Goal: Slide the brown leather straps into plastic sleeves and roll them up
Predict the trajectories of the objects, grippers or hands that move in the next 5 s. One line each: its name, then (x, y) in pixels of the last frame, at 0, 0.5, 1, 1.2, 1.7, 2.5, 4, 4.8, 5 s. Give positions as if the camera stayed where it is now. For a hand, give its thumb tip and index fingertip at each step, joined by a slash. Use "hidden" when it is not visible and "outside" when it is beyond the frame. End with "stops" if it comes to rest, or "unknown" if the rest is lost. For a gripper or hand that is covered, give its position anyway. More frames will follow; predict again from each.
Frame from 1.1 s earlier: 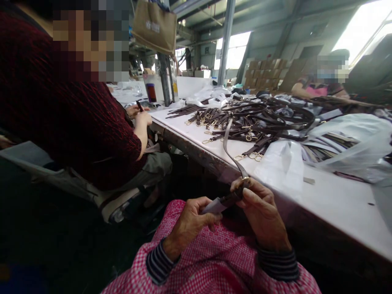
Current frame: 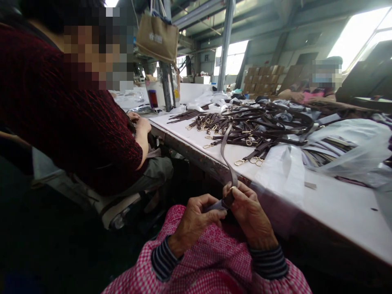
brown leather strap with gold clasp: (232, 170) (238, 169) (228, 177) (229, 173) (236, 172) (245, 167) hidden hidden hidden
left hand: (229, 213)/(224, 212) (237, 213)/(232, 203) (231, 213)/(227, 209) (219, 206)/(209, 197) (223, 218)/(219, 224) (228, 209)/(228, 212) unknown
right hand: (232, 188)/(228, 188) (230, 196)/(229, 194) (223, 196)/(218, 193) (221, 192)/(216, 193) (228, 189)/(227, 191) (238, 177)/(235, 180) unknown

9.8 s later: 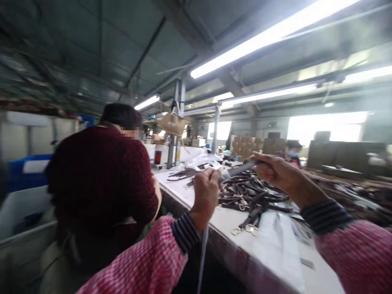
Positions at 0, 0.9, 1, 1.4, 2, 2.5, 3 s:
brown leather strap with gold clasp: (224, 176) (244, 175) (246, 181) (244, 190) (249, 205) (245, 200) (241, 202)
clear plastic sleeve: (204, 241) (243, 197) (245, 200) (244, 199) (248, 212) (243, 209) (243, 213)
left hand: (224, 169)/(223, 182) (257, 115)/(262, 126) (257, 108)/(262, 120) (253, 119)/(257, 126) (269, 154)/(260, 144) (274, 159)/(258, 175) (280, 125)/(265, 150)
right hand: (251, 153)/(252, 159) (263, 79)/(270, 86) (254, 87)/(257, 94) (250, 114)/(255, 117) (253, 139)/(259, 146) (264, 118)/(266, 125) (261, 105)/(263, 116)

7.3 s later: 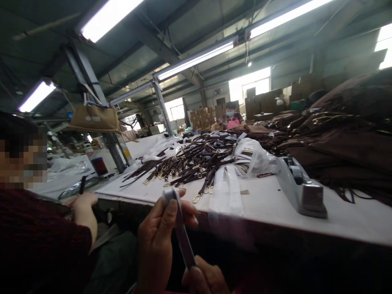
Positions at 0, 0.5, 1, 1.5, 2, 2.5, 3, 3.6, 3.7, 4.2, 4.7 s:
brown leather strap with gold clasp: (181, 229) (209, 264) (188, 214) (177, 194) (200, 254) (193, 194) (206, 229) (209, 248) (208, 245) (223, 188) (224, 207)
clear plastic sleeve: (183, 235) (209, 264) (190, 222) (183, 221) (201, 251) (197, 214) (213, 240) (216, 245) (212, 242) (223, 188) (224, 207)

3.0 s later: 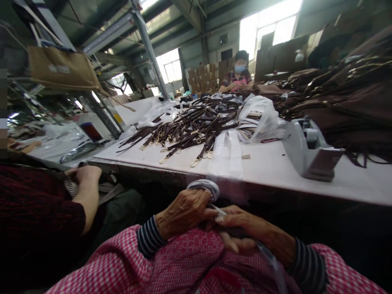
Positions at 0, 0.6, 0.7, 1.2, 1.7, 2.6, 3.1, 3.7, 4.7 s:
brown leather strap with gold clasp: (205, 190) (207, 206) (206, 205) (227, 150) (225, 171) (227, 155) (233, 164) (234, 159) (209, 157)
clear plastic sleeve: (211, 200) (214, 204) (211, 202) (227, 150) (225, 171) (227, 155) (233, 164) (234, 159) (209, 157)
left hand: (219, 211)/(209, 205) (207, 210)/(194, 219) (207, 201)/(195, 224) (216, 127)/(236, 154) (212, 147)/(217, 178) (237, 161)/(235, 158) (232, 174)/(235, 165) (238, 167)/(233, 162) (210, 147)/(210, 153)
right hand: (217, 221)/(210, 230) (233, 208)/(228, 199) (222, 208)/(217, 194) (241, 144)/(233, 157) (233, 186)/(223, 172) (242, 154)/(234, 155) (241, 166)/(234, 163) (240, 164)/(234, 165) (242, 137)/(245, 134)

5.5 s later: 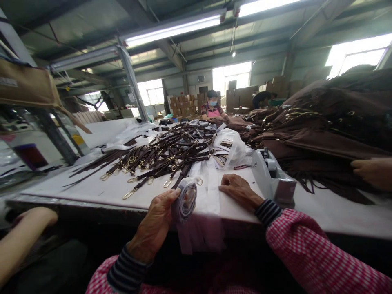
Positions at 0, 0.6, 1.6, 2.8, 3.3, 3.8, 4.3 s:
brown leather strap with gold clasp: (186, 199) (187, 209) (188, 205) (199, 200) (209, 181) (210, 190) (206, 187)
clear plastic sleeve: (186, 199) (187, 209) (188, 205) (199, 200) (209, 181) (210, 190) (206, 187)
small brown strip: (223, 188) (251, 191) (202, 205) (202, 198) (212, 186) (209, 184) (207, 183)
left hand: (183, 191)/(187, 191) (182, 200)/(187, 195) (179, 198)/(184, 191) (200, 191)/(200, 199) (212, 182)/(209, 189) (214, 195)/(213, 200) (212, 196)/(214, 197)
right hand: (221, 186)/(224, 187) (248, 190)/(247, 189) (205, 203)/(206, 206) (210, 198)/(208, 209) (224, 203)/(216, 203) (218, 197)/(214, 203) (212, 193)/(214, 195)

